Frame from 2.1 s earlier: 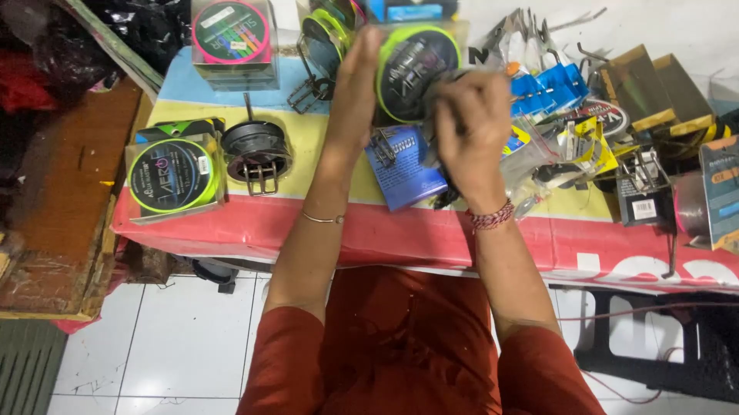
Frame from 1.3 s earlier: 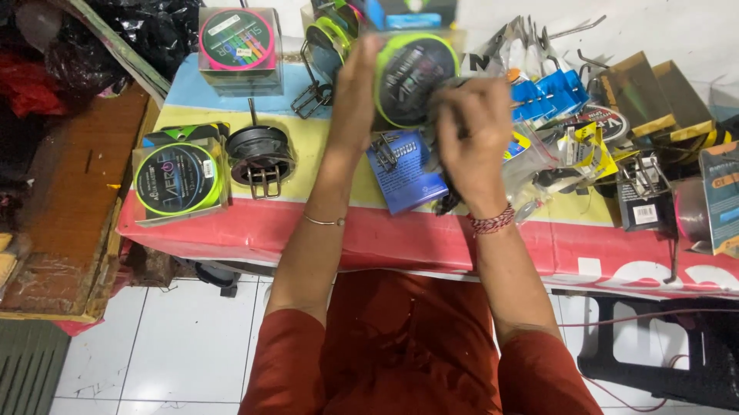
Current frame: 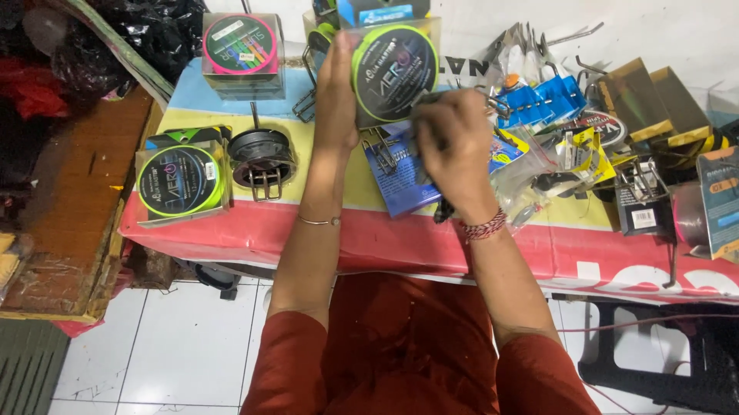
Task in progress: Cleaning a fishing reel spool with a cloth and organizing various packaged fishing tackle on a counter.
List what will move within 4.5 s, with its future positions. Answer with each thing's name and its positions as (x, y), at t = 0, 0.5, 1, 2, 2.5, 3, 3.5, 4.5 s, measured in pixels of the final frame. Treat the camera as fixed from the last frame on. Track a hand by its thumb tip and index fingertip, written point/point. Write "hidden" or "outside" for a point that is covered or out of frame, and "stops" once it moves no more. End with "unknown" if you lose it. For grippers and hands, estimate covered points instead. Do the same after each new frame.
boxed neon green fishing line spool: (394, 71) (389, 72) (413, 92) (429, 105) (429, 104) (431, 103) (434, 100) (443, 102)
gray checked cloth: (424, 133) (420, 132) (433, 131) (453, 134) (440, 133) (436, 137) (433, 136) (424, 135)
left hand: (339, 38)/(373, 35) (334, 35)/(368, 34) (373, 48)/(402, 60) (398, 62)/(427, 66) (398, 63)/(425, 65) (398, 66)/(423, 64) (397, 63)/(419, 54) (408, 69)/(429, 86)
right hand: (425, 113)/(421, 115) (420, 113)/(416, 110) (438, 104)/(434, 100) (467, 93)/(465, 91) (447, 101)/(442, 101) (445, 108)/(437, 106) (435, 109)/(428, 108) (422, 112)/(422, 106)

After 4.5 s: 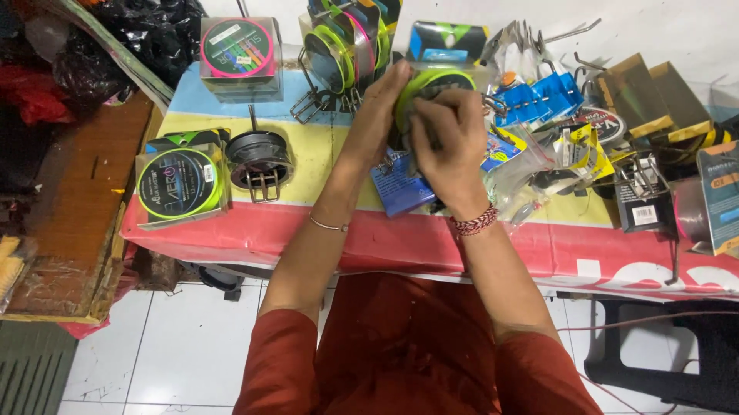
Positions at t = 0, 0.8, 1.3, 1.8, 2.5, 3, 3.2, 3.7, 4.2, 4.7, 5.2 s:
boxed neon green fishing line spool: (439, 99) (436, 96) (428, 91) (431, 95) (439, 105) (436, 105) (429, 97) (429, 98) (436, 99) (442, 105) (452, 108)
gray checked cloth: (420, 133) (434, 131) (423, 134) (440, 128) (439, 128) (455, 128) (448, 128) (433, 130) (449, 126) (452, 127) (442, 129)
left hand: (404, 67)/(426, 84) (403, 63)/(435, 67) (389, 58)/(421, 70) (395, 58)/(427, 70) (407, 71)/(414, 52) (405, 67)/(430, 76) (391, 59)/(418, 75) (393, 57)/(426, 60) (400, 61)/(416, 85) (412, 71)/(439, 88) (430, 78)/(445, 66)
right hand: (418, 110)/(418, 104) (442, 98)/(441, 95) (432, 107)/(428, 103) (454, 92)/(448, 91) (454, 92)/(454, 92) (473, 84)/(476, 86) (467, 91)/(464, 91) (446, 94)/(442, 94) (468, 88)/(468, 93) (471, 88)/(471, 90) (460, 96)/(461, 95)

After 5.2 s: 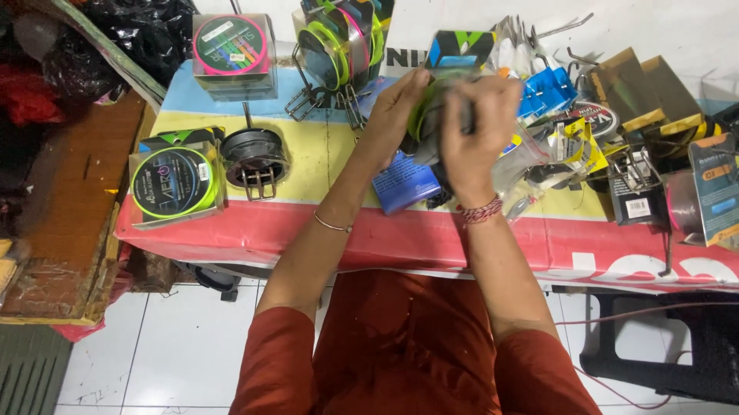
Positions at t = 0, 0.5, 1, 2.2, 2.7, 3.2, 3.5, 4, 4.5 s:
boxed neon green fishing line spool: (447, 104) (432, 91) (425, 86) (409, 67) (407, 67) (421, 91) (418, 92) (422, 96) (426, 92)
gray checked cloth: (438, 124) (450, 124) (429, 123) (403, 130) (413, 131) (448, 128) (437, 126) (424, 126) (399, 141)
left hand: (425, 73)/(440, 62) (397, 58)/(426, 72) (388, 53)/(421, 55) (354, 42)/(388, 36) (351, 41)/(384, 38) (379, 53)/(387, 42) (377, 53)/(408, 60) (382, 55)/(407, 52) (389, 57)/(416, 77)
right hand: (455, 91)/(456, 90) (476, 75)/(476, 88) (440, 91)/(438, 96) (407, 104)/(407, 102) (422, 95)/(418, 97) (470, 76)/(473, 82) (455, 81)/(452, 88) (436, 87)/(435, 93) (401, 111)/(402, 109)

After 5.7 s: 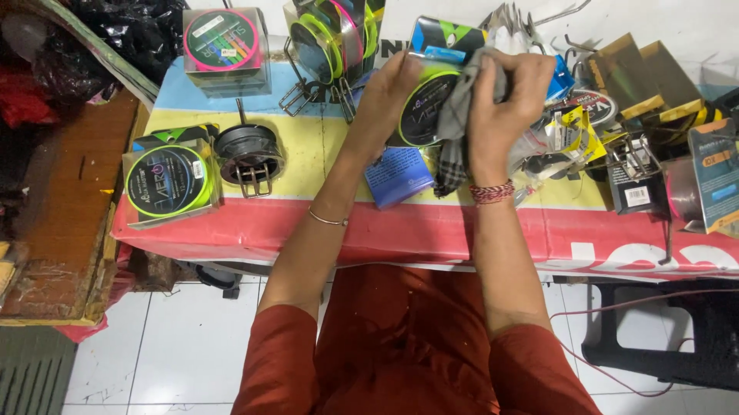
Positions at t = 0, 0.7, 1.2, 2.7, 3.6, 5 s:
boxed neon green fishing line spool: (435, 104) (400, 81) (414, 100) (409, 95) (399, 42) (402, 43)
gray checked cloth: (460, 113) (448, 136) (463, 135) (459, 137) (411, 122) (404, 125)
left hand: (418, 64)/(420, 89) (369, 43)/(386, 38) (399, 64)/(410, 64) (393, 56)/(405, 60) (370, 40)/(378, 16) (383, 46)/(393, 35)
right hand: (492, 54)/(492, 59) (452, 73)/(450, 73) (483, 61)/(486, 62) (473, 63)/(476, 66) (426, 81)/(428, 85) (412, 93)/(415, 88)

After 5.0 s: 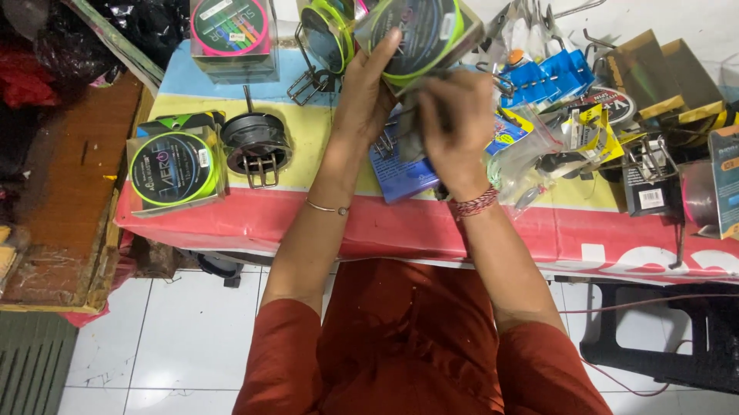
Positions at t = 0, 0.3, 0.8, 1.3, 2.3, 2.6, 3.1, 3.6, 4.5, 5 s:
boxed neon green fishing line spool: (417, 36) (423, 35) (424, 34) (403, 20) (435, 74) (420, 81) (430, 99) (425, 87) (400, 63) (397, 59)
gray checked cloth: (417, 122) (430, 119) (469, 113) (416, 116) (481, 130) (475, 129) (490, 128) (478, 123) (451, 135) (448, 136)
left hand: (397, 39)/(407, 27) (407, 43)/(413, 31) (405, 45)/(397, 17) (390, 34)/(382, 3) (329, 21)/(418, 33) (398, 49)/(418, 44) (416, 68)/(417, 42) (407, 61)/(405, 30) (380, 38)/(392, 19) (374, 35)/(389, 18)
right hand: (427, 89)/(431, 83) (454, 85)/(446, 87) (514, 54)/(516, 59) (411, 89)/(426, 74) (507, 65)/(516, 40) (491, 67)/(505, 49) (512, 53)/(519, 53) (505, 56)/(507, 55) (449, 77)/(450, 79) (447, 84)/(447, 85)

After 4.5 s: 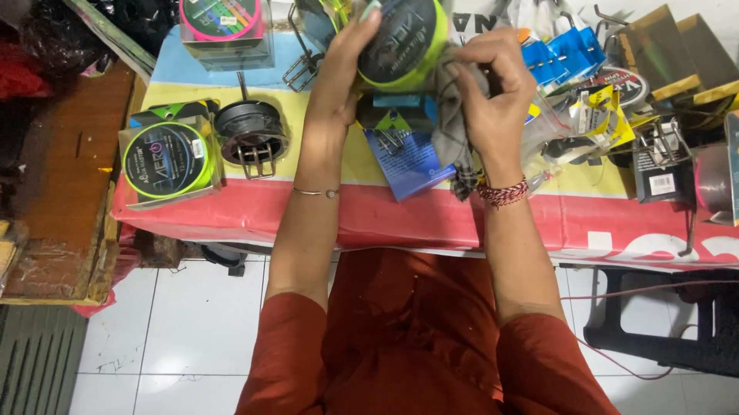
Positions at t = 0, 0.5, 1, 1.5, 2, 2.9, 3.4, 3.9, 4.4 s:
boxed neon green fishing line spool: (400, 44) (396, 39) (389, 37) (395, 18) (415, 23) (405, 19) (413, 21) (419, 21) (416, 27)
gray checked cloth: (454, 120) (450, 121) (451, 125) (452, 110) (450, 90) (425, 98) (446, 90) stops
left hand: (377, 16)/outside (371, 13)/outside (361, 14)/(380, 3) (375, 15)/outside (394, 16)/outside (385, 8)/outside (401, 20)/(429, 11) (400, 18)/outside (419, 40)/(431, 12)
right hand: (451, 57)/(452, 60) (449, 65)/(449, 66) (448, 76)/(445, 77) (463, 53)/(470, 52) (474, 39)/(476, 45) (436, 56)/(443, 51) (466, 42)/(487, 32) (468, 40)/(488, 32) (461, 44)/(478, 35)

